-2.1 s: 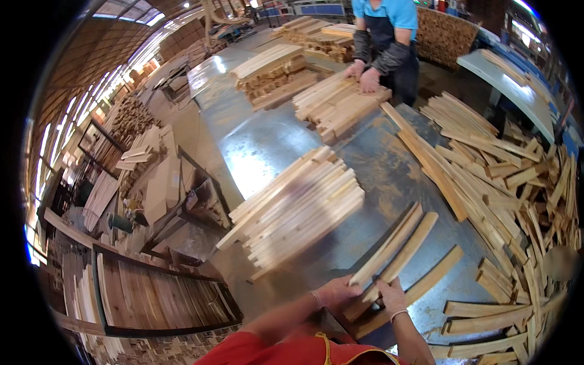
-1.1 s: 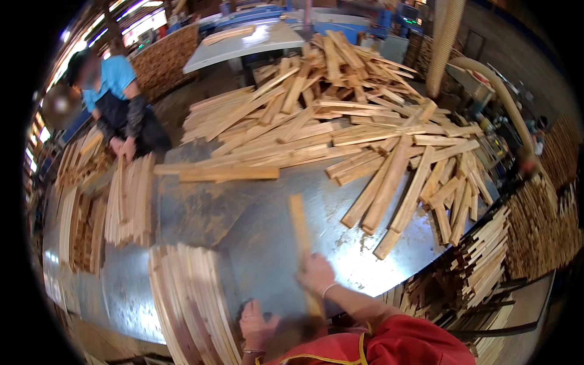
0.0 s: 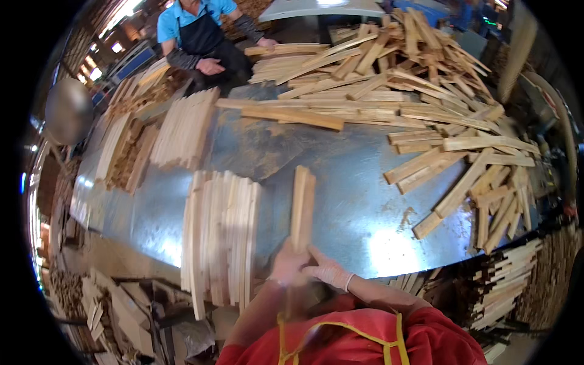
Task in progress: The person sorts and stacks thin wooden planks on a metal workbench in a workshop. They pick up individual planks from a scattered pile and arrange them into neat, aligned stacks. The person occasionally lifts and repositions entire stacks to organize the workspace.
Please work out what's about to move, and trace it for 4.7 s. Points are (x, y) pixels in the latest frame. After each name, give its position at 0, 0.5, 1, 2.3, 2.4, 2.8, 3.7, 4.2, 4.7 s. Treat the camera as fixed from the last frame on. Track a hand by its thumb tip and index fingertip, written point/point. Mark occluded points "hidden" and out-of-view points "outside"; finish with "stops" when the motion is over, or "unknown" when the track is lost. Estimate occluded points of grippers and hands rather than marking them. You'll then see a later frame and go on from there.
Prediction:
tan wooden plank: (301, 228) (265, 231) (265, 231) hidden hidden hidden hidden hidden hidden
long wooden plank: (454, 196) (458, 191) (394, 212) hidden hidden hidden hidden hidden hidden
thin wooden plank: hidden hidden hidden (276, 226) (268, 226) (237, 221) hidden hidden hidden
golden wooden plank: hidden hidden hidden hidden hidden (452, 200) (423, 215) (337, 229) (287, 217)
left hand: (307, 254)/(301, 242) (279, 261)/(265, 239) (376, 253)/(371, 223) (229, 276)/(214, 269) (231, 275)/(221, 269) (251, 276)/(235, 258) (361, 266)/(361, 246) (309, 291)/(306, 289) (288, 274)/(280, 267)
right hand: (304, 268)/(312, 244) (441, 201)/(460, 202) (422, 208)/(424, 194) (269, 224)/(274, 235) (260, 232)/(267, 239) (250, 250)/(254, 245) (446, 149)/(449, 138) (383, 219)/(382, 212) (338, 242)/(342, 228)

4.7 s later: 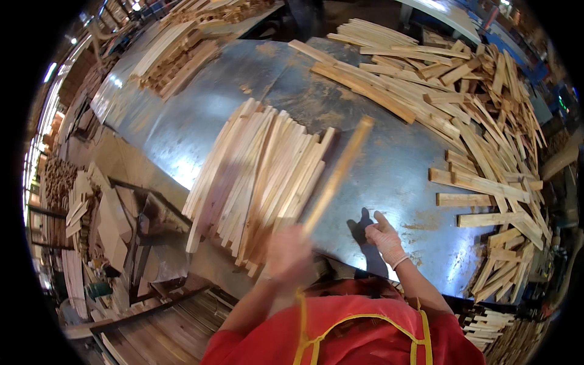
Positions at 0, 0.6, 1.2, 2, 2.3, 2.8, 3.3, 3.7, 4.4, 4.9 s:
golden wooden plank: (333, 182) (259, 183) stops
pale wooden plank: hidden (449, 171) (393, 195) (299, 189) hidden hidden hidden hidden hidden hidden
bark-stained wooden plank: hidden hidden (490, 167) (452, 201) (471, 213) (488, 342) hidden hidden hidden hidden
pale wooden plank: hidden hidden hidden (444, 194) (444, 194) (449, 181) (432, 203) (383, 201) (312, 203) (312, 203)
tan wooden plank: hidden hidden hidden hidden (453, 208) (453, 208) (453, 208) (427, 200) (411, 201) (365, 202)
light brown wooden plank: hidden hidden hidden hidden hidden hidden (468, 204) (468, 204) (468, 204) (441, 211)
left hand: (306, 241)/(300, 230) (295, 226)/(292, 197) (355, 247)/(351, 231) (275, 255)/(267, 237) (328, 245)/(334, 221) (440, 209)/(432, 191) (419, 231)/(419, 227) (356, 263)/(354, 248) (363, 244)/(362, 215) (352, 234)/(349, 220)
right hand: (365, 228)/(371, 215) (436, 186)/(432, 170) (494, 170)/(505, 166) (410, 259)/(434, 245) (445, 274)/(461, 259) (465, 340)/(467, 342) (468, 263)/(475, 254) (401, 228)/(412, 216) (406, 218)/(409, 211) (460, 206)/(460, 203)

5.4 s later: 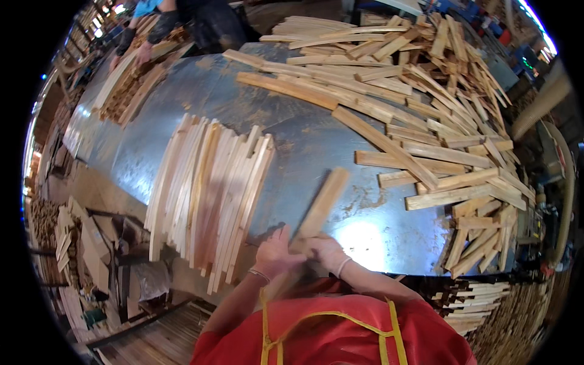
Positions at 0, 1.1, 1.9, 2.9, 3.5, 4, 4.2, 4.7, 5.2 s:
light brown wooden plank: (312, 224) (256, 214) hidden hidden hidden hidden hidden hidden hidden
thin wooden plank: (454, 196) (331, 179) (265, 204) hidden hidden hidden hidden hidden hidden
pale wooden plank: hidden (448, 196) (308, 199) (277, 201) hidden hidden hidden hidden hidden
pale wooden plank: hidden (453, 178) (453, 178) (402, 192) (274, 203) (269, 210) hidden hidden hidden
thin wooden plank: hidden hidden hidden (384, 188) (384, 188) (366, 199) (337, 190) (275, 200) (279, 202)
pale wooden plank: hidden hidden hidden hidden (398, 197) (411, 206) (383, 218) (284, 200) (287, 203)
golden wooden plank: hidden hidden hidden hidden hidden hidden hidden (386, 138) (364, 184)
left hand: (299, 252)/(285, 229) (333, 221)/(322, 201) (296, 232)/(287, 219) (369, 240)/(365, 221) (279, 253)/(269, 231) (328, 238)/(323, 215) (318, 248)/(320, 235) (275, 255)/(264, 236) (295, 251)/(282, 229)
right hand: (307, 248)/(302, 237) (448, 190)/(456, 201) (294, 259)/(296, 242) (397, 209)/(392, 198) (365, 219)/(364, 214) (420, 197)/(420, 195) (379, 218)/(378, 211) (297, 202)/(299, 193) (360, 203)/(367, 186)

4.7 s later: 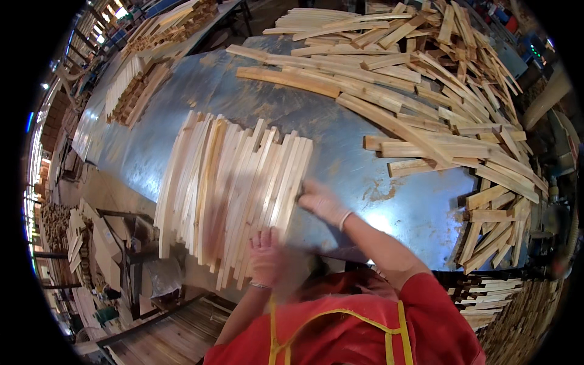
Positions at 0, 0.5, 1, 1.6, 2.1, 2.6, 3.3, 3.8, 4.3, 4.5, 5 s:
golden wooden plank: (397, 128) (375, 176) (330, 192) (298, 193) hidden hidden hidden hidden hidden hidden hidden
tan wooden plank: hidden (379, 214) (372, 242) (307, 192) (302, 203) hidden hidden hidden hidden hidden hidden
pale wooden plank: hidden hidden hidden (486, 186) (468, 191) (489, 179) (371, 197) (315, 199) (310, 205) stops
long tan wooden plank: hidden hidden hidden hidden hidden hidden hidden (472, 177) (443, 180) (416, 190) (366, 187)
light brown wooden plank: hidden hidden hidden hidden hidden hidden (469, 167) (469, 167) (469, 167) (464, 155) (407, 190)
left hand: (285, 249)/(274, 230) (305, 245)/(292, 223) (332, 223)/(314, 201) (303, 246)/(292, 224) (331, 248)/(328, 223) (391, 235)/(394, 210) (354, 263)/(339, 235) (303, 255)/(297, 232) (374, 240)/(372, 211) (380, 236)/(369, 209) (342, 272)/(345, 256)
right hand: (307, 195)/(308, 186) (371, 196)/(379, 178) (373, 249)/(370, 229) (307, 218)/(307, 208) (450, 185)/(467, 186) (481, 182)/(488, 187) (354, 204)/(369, 195) (431, 173)/(444, 171) (437, 183)/(440, 178) (414, 203)/(412, 197) (397, 193)/(399, 183)

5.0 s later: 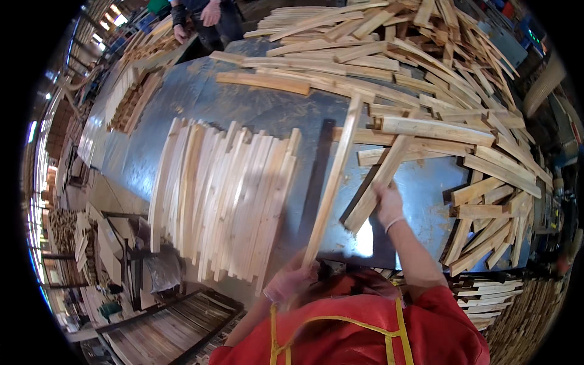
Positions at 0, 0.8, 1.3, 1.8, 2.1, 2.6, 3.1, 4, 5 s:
long tan wooden plank: (333, 181) (287, 196) hidden hidden hidden hidden hidden hidden hidden
light brown wooden plank: (377, 182) (299, 195) (299, 195) hidden hidden hidden hidden hidden hidden
pale wooden plank: (436, 130) (368, 149) (321, 209) (307, 213) (304, 211) (304, 211) (304, 211) hidden hidden
light brown wooden plank: hidden hidden hidden hidden (240, 229) (252, 193) (193, 191) (198, 198) hidden
tan wooden plank: hidden hidden hidden hidden hidden (480, 176) (436, 206) (347, 216) (316, 201)
left hand: (307, 268)/(315, 251) (293, 256)/(283, 236) (283, 257)/(278, 243) (259, 274)/(268, 273) (228, 279)/(249, 270) (255, 242)/(243, 213) (199, 230)/(185, 219) (202, 267)/(218, 267) (175, 210)/(167, 199)
right hand: (372, 186)/(377, 176) (367, 160)/(370, 137) (314, 226)/(325, 208) (304, 220)/(312, 205) (337, 211)/(342, 194) (456, 168)/(469, 179) (420, 217)/(418, 210) (326, 224)/(339, 210) (289, 213)/(310, 191)

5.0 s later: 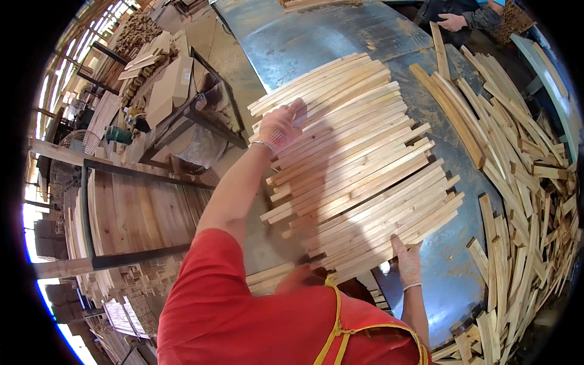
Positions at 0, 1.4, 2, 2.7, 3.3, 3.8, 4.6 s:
tan wooden plank: (406, 239) (372, 222) hidden hidden hidden hidden hidden
long wooden plank: hidden (529, 253) (502, 278) (500, 289) stops
bundle of aligned wooden planks: hidden (386, 214) (386, 214) (386, 214) (397, 231) (509, 217) (378, 228)
left hand: (297, 129)/(299, 111) (273, 150)/(273, 123) (357, 271)/(374, 257) (283, 214)/(287, 220) (372, 213)/(363, 196) (460, 204)/(460, 156) (338, 200)/(351, 196)
right hand: (397, 240)/(417, 234) (503, 274)/(515, 277) (467, 313)/(482, 312) (402, 261)/(411, 256) (422, 233)/(429, 233) (501, 246)/(513, 237) (392, 268)/(405, 256)

